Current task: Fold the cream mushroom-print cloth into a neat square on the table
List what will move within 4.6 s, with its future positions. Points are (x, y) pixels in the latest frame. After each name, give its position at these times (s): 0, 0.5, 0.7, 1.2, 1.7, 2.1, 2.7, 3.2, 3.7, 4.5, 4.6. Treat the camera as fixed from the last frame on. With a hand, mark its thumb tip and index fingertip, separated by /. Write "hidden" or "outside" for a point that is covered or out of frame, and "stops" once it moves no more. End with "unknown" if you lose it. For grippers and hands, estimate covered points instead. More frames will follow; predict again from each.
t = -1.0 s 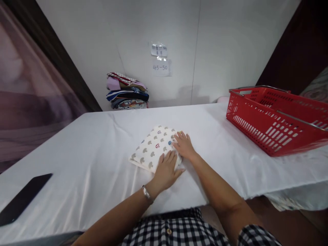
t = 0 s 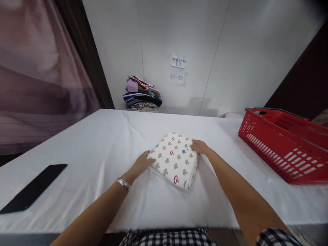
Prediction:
cream mushroom-print cloth: (174, 159) (169, 148) stops
left hand: (153, 158)/(151, 152) (158, 135)/(154, 130) (157, 144)/(155, 138) (163, 160)/(164, 158) (164, 159)/(166, 159) (163, 157)/(163, 159) (164, 159)/(164, 160) (164, 161)/(164, 162) (164, 162)/(165, 161) (164, 159)/(165, 160) (164, 159)/(165, 159)
right hand: (191, 145)/(191, 140) (187, 155)/(193, 146) (188, 155)/(192, 145) (192, 159)/(190, 157) (182, 161)/(179, 160) (181, 159)/(176, 159) stops

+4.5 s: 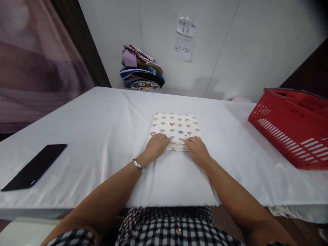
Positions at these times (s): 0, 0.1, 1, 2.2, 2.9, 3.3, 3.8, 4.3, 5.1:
left hand: (170, 141)/(170, 142) (170, 141)/(170, 141) (170, 143)/(170, 145) (170, 142)/(170, 144) (159, 142)/(166, 139) (156, 143)/(165, 141) (151, 146)/(155, 141) (155, 144)/(157, 141) (151, 142)/(154, 141)

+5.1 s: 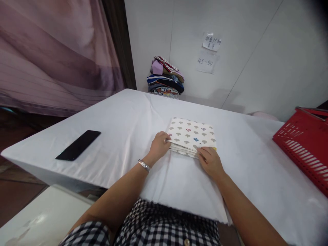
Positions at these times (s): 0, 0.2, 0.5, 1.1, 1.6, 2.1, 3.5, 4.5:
right hand: (200, 155)/(195, 150) (200, 155)/(196, 150) (201, 155)/(196, 151) (201, 154)/(196, 149) (202, 154)/(196, 150) (202, 154)/(197, 150) (183, 146)/(176, 145) (182, 145)/(179, 147)

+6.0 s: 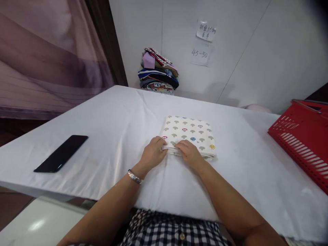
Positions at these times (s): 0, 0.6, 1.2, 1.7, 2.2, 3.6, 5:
left hand: (165, 149)/(167, 146) (166, 146)/(165, 145) (166, 146)/(167, 147) (167, 147)/(167, 148) (173, 147)/(174, 146) (185, 152)/(186, 149) (173, 129)/(171, 124)
right hand: (181, 149)/(173, 147) (176, 149)/(172, 148) (219, 151)/(215, 150) (213, 151)/(215, 153) (212, 149)/(209, 149) (203, 153)/(199, 152) (200, 126)/(203, 118)

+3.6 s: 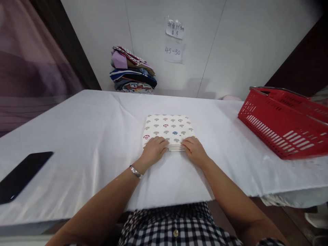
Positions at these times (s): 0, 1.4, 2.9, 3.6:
cream mushroom-print cloth: (169, 131) (168, 131) (182, 140) (181, 135)
left hand: (167, 147)/(168, 145) (153, 128)/(151, 124) (161, 148)/(159, 143) (153, 136)/(157, 131)
right hand: (184, 145)/(180, 145) (178, 121)/(180, 113) (198, 126)/(196, 120) (178, 160)/(172, 147)

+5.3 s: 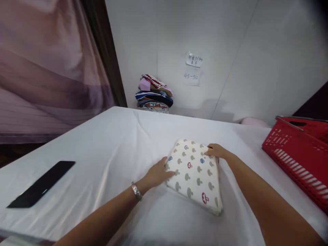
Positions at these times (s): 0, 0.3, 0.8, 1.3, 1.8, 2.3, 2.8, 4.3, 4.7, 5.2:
cream mushroom-print cloth: (193, 172) (193, 172) (192, 169) (190, 165) (180, 157) (182, 157) stops
left hand: (174, 172)/(170, 158) (186, 161)/(182, 149) (188, 164)/(186, 153) (180, 154)/(173, 147) (190, 163)/(189, 156) (190, 177)/(190, 174) (191, 173)/(187, 177) (191, 173)/(187, 175) (190, 176)/(187, 177) (182, 182)/(182, 180)
right hand: (207, 150)/(208, 149) (200, 149)/(200, 140) (195, 156)/(199, 147) (213, 151)/(212, 148) (207, 157)/(207, 156) (214, 161)/(211, 159) (209, 167)/(204, 165) stops

